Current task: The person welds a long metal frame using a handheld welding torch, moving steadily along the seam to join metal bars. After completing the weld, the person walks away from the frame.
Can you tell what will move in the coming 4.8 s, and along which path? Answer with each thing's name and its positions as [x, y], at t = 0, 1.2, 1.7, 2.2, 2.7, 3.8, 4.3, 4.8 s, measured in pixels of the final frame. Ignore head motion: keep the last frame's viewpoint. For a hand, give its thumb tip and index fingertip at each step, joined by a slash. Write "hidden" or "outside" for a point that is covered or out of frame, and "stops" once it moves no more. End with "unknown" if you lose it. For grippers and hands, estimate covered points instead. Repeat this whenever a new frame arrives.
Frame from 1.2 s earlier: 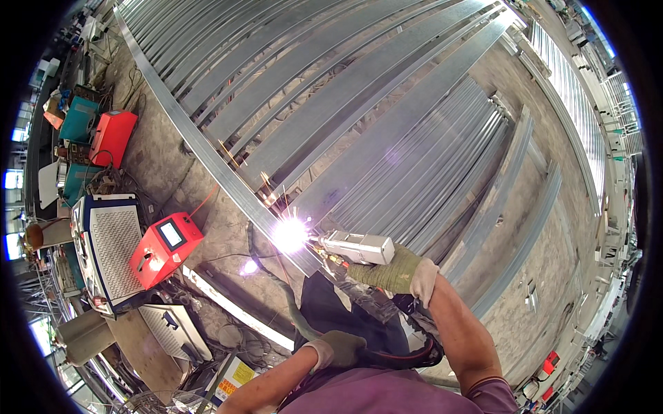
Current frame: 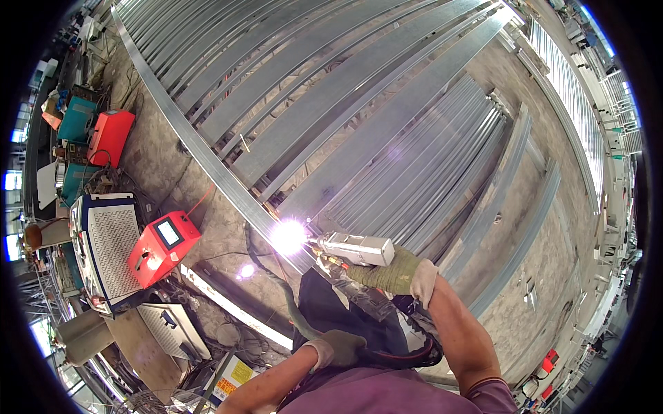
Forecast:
silver handheld welding torch with cable: [357, 249] [380, 239] [426, 202] [443, 231] [390, 236] [339, 232] [350, 235] [339, 243]
left hand: [355, 357]/[360, 349] [353, 359]/[355, 352] [339, 343]/[344, 335] [307, 290]/[311, 278] [304, 298]/[300, 276] [324, 265]/[310, 245] [323, 267]/[304, 246] [332, 274]/[319, 255]
right hand: [349, 275]/[348, 256] [369, 267]/[369, 248] [415, 225]/[414, 215] [426, 220]/[423, 218] [383, 227]/[374, 234] [460, 303]/[456, 305] [460, 294]/[454, 297] [487, 228]/[483, 234]

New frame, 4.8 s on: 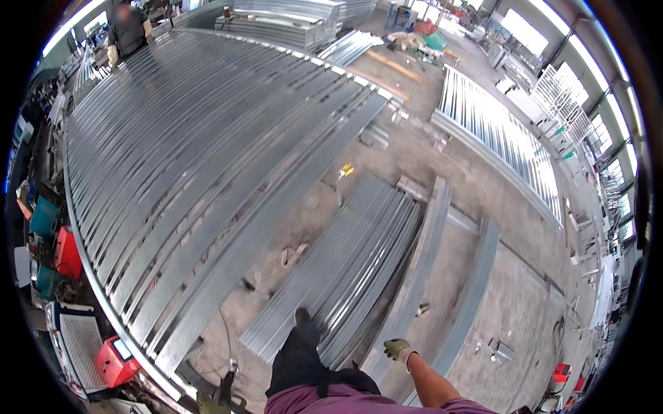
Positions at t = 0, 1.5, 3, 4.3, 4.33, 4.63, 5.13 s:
large slatted metal frame: [197, 160] [187, 114] [242, 98] [266, 107] [265, 104] [273, 98] [265, 87]
left hand: [227, 395]/[215, 382] [284, 164]/[276, 161] [295, 168]/[284, 172] [295, 171]/[305, 170] [294, 171]/[304, 171] [287, 176]/[297, 177] [277, 161]/[272, 176]
right hand: [383, 341]/[384, 345] [355, 151]/[344, 159] [368, 128]/[366, 138] [425, 215]/[424, 225] [425, 219]/[425, 229] [440, 258]/[439, 270] [454, 215]/[450, 224]

